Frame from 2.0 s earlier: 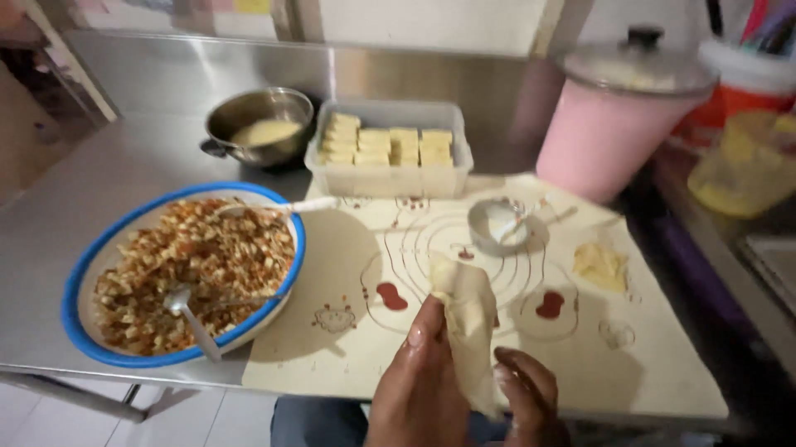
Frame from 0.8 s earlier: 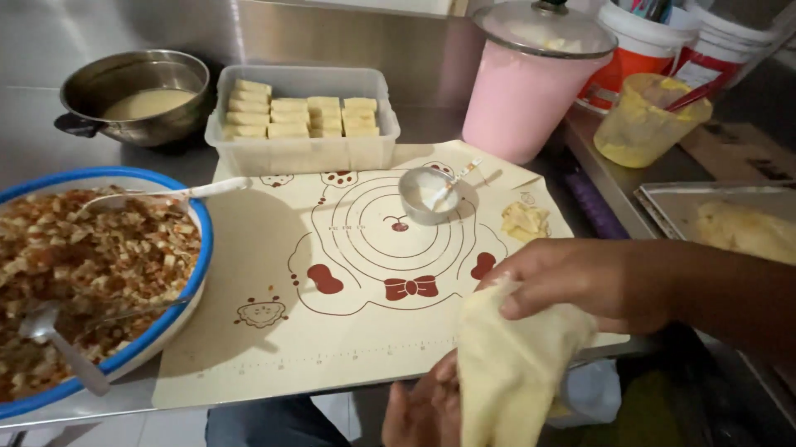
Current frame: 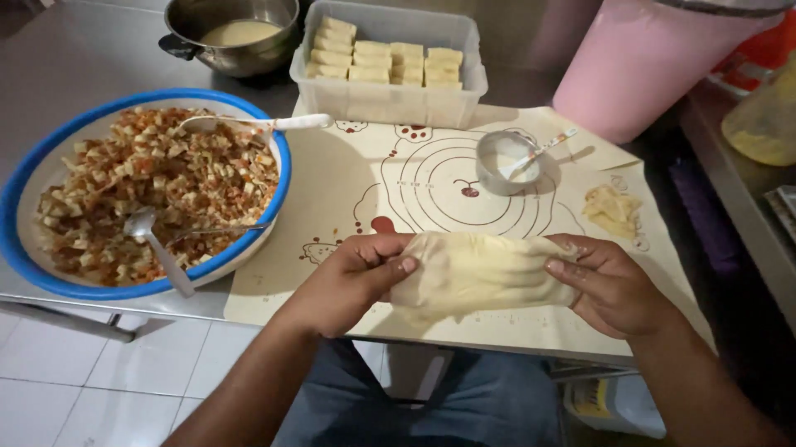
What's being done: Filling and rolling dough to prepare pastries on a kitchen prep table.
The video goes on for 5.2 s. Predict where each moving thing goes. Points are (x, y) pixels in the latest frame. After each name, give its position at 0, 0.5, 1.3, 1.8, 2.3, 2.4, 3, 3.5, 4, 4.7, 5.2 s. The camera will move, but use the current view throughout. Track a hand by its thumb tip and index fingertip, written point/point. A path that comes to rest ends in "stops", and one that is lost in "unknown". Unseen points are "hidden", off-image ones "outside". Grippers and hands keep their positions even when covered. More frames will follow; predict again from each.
thin yellow dough wrapper: (483, 273) (453, 269) (446, 267) (443, 269) (443, 269) (443, 270) (443, 269) (442, 270) (443, 269) (450, 278) (450, 278)
left hand: (416, 261)/(443, 252) (403, 238)/(416, 228) (392, 221)/(399, 200) (426, 216)/(430, 207) (444, 222)/(449, 203) (442, 218)/(451, 197) (439, 223)/(448, 199) (438, 204)/(440, 200) (433, 210)/(440, 206) (454, 282)/(447, 232) (465, 256)/(463, 224)
right hand: (549, 267)/(523, 252) (507, 245)/(491, 232) (490, 215)/(485, 212) (464, 218)/(455, 212) (463, 216)/(458, 206) (463, 212)/(460, 202) (466, 212)/(461, 204) (466, 214)/(458, 204) (465, 217)/(457, 206) (465, 294)/(471, 245) (473, 255)/(467, 227)

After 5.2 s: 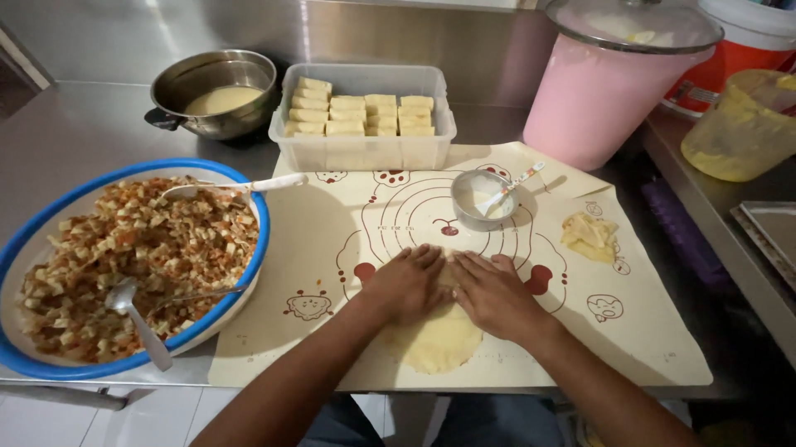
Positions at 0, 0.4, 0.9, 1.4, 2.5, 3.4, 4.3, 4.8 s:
metal spoon with broad handle: (138, 322) (138, 322) (138, 322) (107, 308) (68, 256) (73, 256) (57, 227) (350, 333)
slim metal spoon: (199, 296) (199, 296) (199, 296) (196, 274) (197, 246) (245, 272) (338, 241) (460, 318)
left hand: (446, 294)/(443, 261) (454, 279)/(449, 254) (346, 358)/(349, 324) (152, 338)/(164, 337) (64, 271)/(58, 257) (59, 271)/(57, 257) (29, 282)/(4, 282) (319, 387)/(329, 377)
right hand: (455, 291)/(447, 264) (467, 288)/(464, 267) (375, 279)/(360, 254) (211, 284)/(202, 275) (207, 250)/(211, 250) (249, 259)/(266, 260) (358, 238)/(340, 237) (484, 340)/(469, 317)

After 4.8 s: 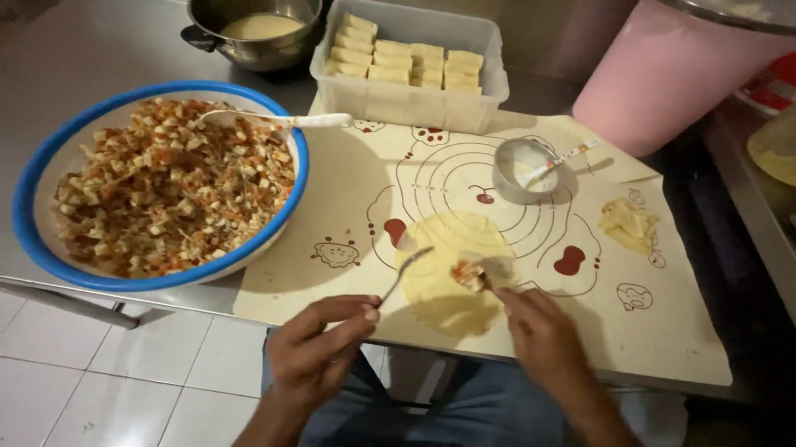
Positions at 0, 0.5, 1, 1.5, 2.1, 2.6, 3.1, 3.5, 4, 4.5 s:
metal spoon with broad handle: (396, 283) (460, 322) (416, 287) (422, 288) (406, 290) (423, 289) (433, 271) (440, 277) (441, 280) (477, 304)
slim metal spoon: (490, 287) (494, 294) (490, 295) (496, 294) (475, 307) (494, 289) (503, 309) (490, 318) (491, 301) (499, 298)
left hand: (361, 331)/(372, 323) (418, 361)/(438, 349) (372, 326)/(377, 314) (379, 336)/(383, 321) (369, 328)/(375, 315) (389, 323)/(396, 311) (398, 288)/(406, 281) (400, 288)/(408, 283) (405, 287)/(414, 284) (434, 392)/(442, 371)
right hand: (513, 311)/(500, 287) (515, 326)/(500, 299) (504, 321)/(495, 296) (513, 324)/(502, 304) (496, 330)/(485, 310) (516, 318)/(506, 300) (520, 328)/(510, 315) (512, 337)/(501, 326) (516, 326)/(506, 309) (511, 314)/(500, 302)

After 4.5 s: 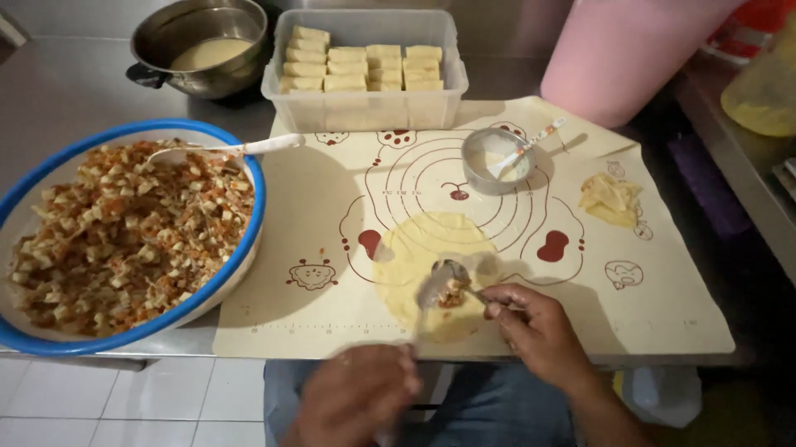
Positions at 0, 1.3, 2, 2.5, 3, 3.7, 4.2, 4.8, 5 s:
thin yellow dough wrapper: (435, 273) (435, 273) (435, 273) (435, 273) (435, 273) (435, 273) (435, 273) (435, 273) (452, 276)
metal spoon with broad handle: (420, 317) (434, 331) (411, 310) (395, 291) (402, 296) (110, 258) (126, 289) stops
slim metal spoon: (476, 294) (497, 292) (471, 297) (468, 293) (487, 295) (202, 220) (184, 272) stops
left hand: (398, 410)/(409, 384) (436, 390)/(440, 380) (382, 342)/(393, 335) (352, 326)/(368, 324) (374, 327)/(384, 321) (112, 287)/(131, 280) (259, 305)/(280, 270) (484, 262)/(491, 261) (486, 262)/(478, 264)
right hand: (493, 308)/(482, 296) (537, 320)/(517, 296) (510, 316)/(489, 300) (499, 315)/(481, 297) (522, 319)/(502, 301) (270, 242)/(221, 226) (372, 308)/(372, 269) (509, 309)/(520, 283) (503, 304)/(513, 278)

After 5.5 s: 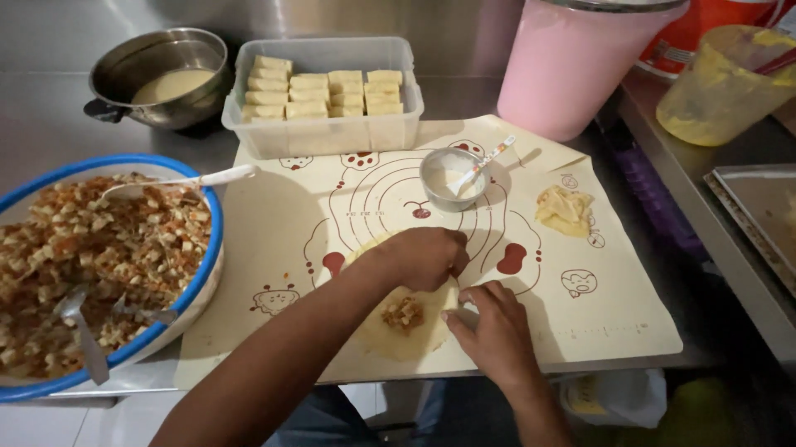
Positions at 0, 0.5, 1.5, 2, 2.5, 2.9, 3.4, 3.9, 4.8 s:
thin yellow dough wrapper: (400, 304) (369, 312) (352, 307) (384, 306) (380, 290) (380, 288) (383, 285) (398, 295) (404, 293)
left hand: (435, 271)/(450, 280) (418, 263)/(437, 273) (396, 298)/(416, 262) (402, 281)/(414, 239) (347, 262)/(340, 273) (342, 261)/(346, 259) (336, 254)/(349, 233) (374, 240)/(387, 219) (426, 198)/(447, 177)
right hand: (448, 317)/(461, 301) (435, 313)/(441, 310) (418, 357)/(422, 345) (441, 361)/(445, 350) (374, 354)/(372, 344) (375, 345)/(359, 335) (383, 336)/(367, 320) (414, 322)/(406, 312) (462, 299)/(454, 288)

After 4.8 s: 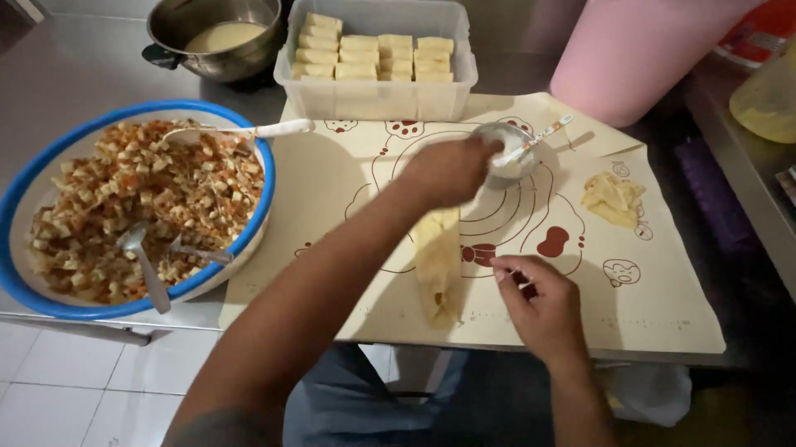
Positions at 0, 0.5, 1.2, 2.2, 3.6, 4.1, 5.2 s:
left hand: (472, 169)/(495, 150) (385, 200)/(391, 186) (392, 220)/(404, 211) (402, 227)/(421, 201) (372, 199)/(384, 174) (373, 199)/(383, 174) (429, 323)/(431, 317)
right hand: (499, 274)/(492, 262) (458, 242)/(457, 235) (444, 236)/(449, 233) (535, 194)/(522, 178) (486, 215)/(438, 204) (461, 202)/(422, 200) (458, 329)/(454, 317)

